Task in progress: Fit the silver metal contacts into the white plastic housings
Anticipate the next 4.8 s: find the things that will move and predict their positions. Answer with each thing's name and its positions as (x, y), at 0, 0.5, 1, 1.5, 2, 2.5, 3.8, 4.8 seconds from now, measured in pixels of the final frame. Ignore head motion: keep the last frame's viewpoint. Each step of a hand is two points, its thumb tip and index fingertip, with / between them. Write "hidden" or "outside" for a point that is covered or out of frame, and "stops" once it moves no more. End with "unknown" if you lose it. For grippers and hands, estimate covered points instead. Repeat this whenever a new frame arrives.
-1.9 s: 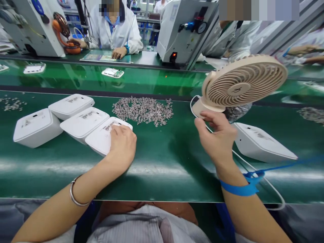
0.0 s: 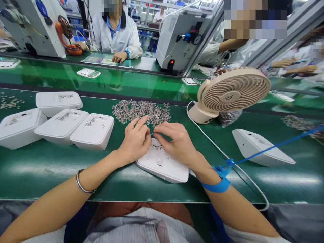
white plastic housing: (162, 162) (168, 162) (165, 145) (164, 147) (149, 149) (142, 146) (139, 145) (111, 145)
small silver metal contact: (152, 133) (161, 133) (180, 126) (173, 128) (163, 137) (156, 141) hidden hidden
left hand: (147, 135)/(148, 135) (156, 145)/(159, 134) (157, 154)/(162, 151) (155, 162)/(158, 156) (169, 190)/(161, 155) (158, 164)/(158, 150) (159, 163)/(157, 148) (128, 143)/(128, 143)
right hand: (155, 133)/(151, 135) (165, 133)/(162, 138) (184, 126)/(182, 130) (178, 129)/(176, 133) (166, 137)/(168, 143) (159, 140)/(157, 145) (159, 148)/(151, 144) (181, 150)/(170, 148)

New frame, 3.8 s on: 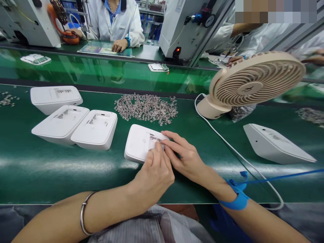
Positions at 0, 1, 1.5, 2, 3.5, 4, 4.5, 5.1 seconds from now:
white plastic housing: (146, 145) (113, 144) (75, 128) (82, 127) stops
white plastic housing: hidden hidden hidden hidden (170, 153) (170, 153) (170, 153) (168, 147)
small silver metal contact: hidden hidden hidden hidden hidden hidden (180, 109) (184, 117)
left hand: (168, 164)/(165, 147) (134, 143)/(133, 142) (107, 118)/(99, 118) (122, 122)/(111, 115) (174, 175)/(179, 148) (171, 174)/(179, 148) (172, 174)/(179, 148) (176, 165)/(165, 148)
right hand: (167, 147)/(158, 143) (202, 156)/(187, 152) unknown

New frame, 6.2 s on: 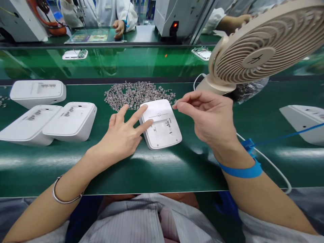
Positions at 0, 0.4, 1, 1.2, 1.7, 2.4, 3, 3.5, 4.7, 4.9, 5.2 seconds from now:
white plastic housing: (160, 124) (142, 132) (142, 131) (143, 131) (143, 130) (143, 130) (140, 132) (81, 129) stops
white plastic housing: (307, 124) (307, 124) (307, 124) (307, 124) (307, 124) (307, 124) (307, 124) (307, 124) (315, 124) (309, 123) (176, 146)
small silver metal contact: (174, 106) (160, 120) (152, 123) (153, 124) (154, 124) hidden hidden hidden hidden hidden hidden
left hand: (137, 133)/(151, 122) (157, 149)/(154, 138) (157, 149)/(155, 136) (157, 148)/(156, 136) (157, 148)/(156, 134) (158, 146)/(157, 133) (147, 146)/(151, 133) (103, 123)/(97, 123) (134, 129)/(130, 120) (138, 131)/(135, 122) (178, 179)/(176, 148)
right hand: (176, 104)/(181, 105) (164, 120)/(161, 123) (156, 121)/(153, 126) (157, 121)/(154, 127) (158, 122)/(155, 126) (160, 128)/(153, 126) (155, 121)/(153, 117) (155, 123)/(153, 119) (303, 125)/outside (295, 127)/outside (191, 159)/(193, 131)

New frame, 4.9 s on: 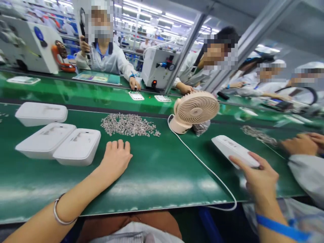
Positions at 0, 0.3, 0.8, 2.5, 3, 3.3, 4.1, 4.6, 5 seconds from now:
white plastic housing: (235, 153) (158, 166) (147, 166) (148, 169) (143, 158) (130, 152) (130, 152) (130, 151) (132, 157)
small silver metal contact: hidden hidden hidden hidden (151, 139) (150, 140) (145, 145) (143, 147) (140, 150)
left hand: (129, 152)/(127, 144) (160, 193)/(157, 166) (153, 183)/(156, 164) (161, 176)/(142, 164) (150, 170)/(136, 166) (146, 164)/(142, 163) (122, 173)/(135, 155) (136, 164)/(132, 157) (139, 172)/(141, 161)
right hand: (229, 154)/(246, 151) (169, 176)/(169, 154) (154, 121)/(153, 122) (147, 150)/(147, 152) (155, 139)/(152, 141) (154, 140)/(152, 143) (150, 145)/(148, 149) (146, 147)/(144, 150) (144, 149)/(140, 152)

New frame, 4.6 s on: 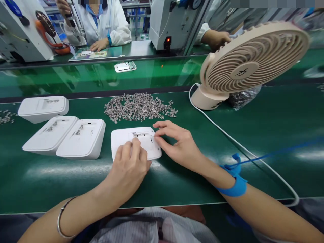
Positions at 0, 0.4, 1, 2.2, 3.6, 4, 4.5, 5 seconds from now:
white plastic housing: (136, 144) (141, 151) (139, 155) (138, 154) (70, 141) (66, 145) stops
small silver metal contact: (153, 137) (150, 140) (149, 144) hidden hidden hidden hidden hidden
left hand: (146, 157)/(141, 149) (150, 166)/(152, 152) (153, 170)/(154, 156) (154, 168)/(153, 154) (89, 133)/(89, 134) (142, 139)/(135, 121) (155, 127)/(150, 110) (171, 151)/(165, 128)
right hand: (158, 136)/(155, 141) (155, 138)/(151, 142) (153, 140)/(151, 146) (158, 144)/(149, 146) (151, 137)/(152, 136) (154, 132)/(152, 128) (156, 118)/(153, 108) (159, 119)/(156, 117)

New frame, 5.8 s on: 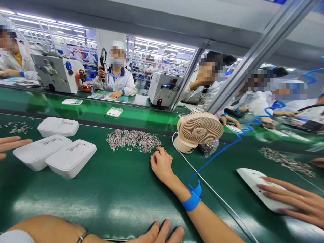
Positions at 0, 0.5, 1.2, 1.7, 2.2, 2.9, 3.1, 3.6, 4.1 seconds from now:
white plastic housing: (262, 190) (262, 190) (168, 192) (143, 194) (148, 203) (131, 200) (126, 200) (121, 192) (125, 191)
right hand: (153, 156)/(151, 159) (190, 152)/(198, 151) (197, 206)/(197, 181) (148, 155)/(152, 157) (159, 151)/(159, 154) unknown

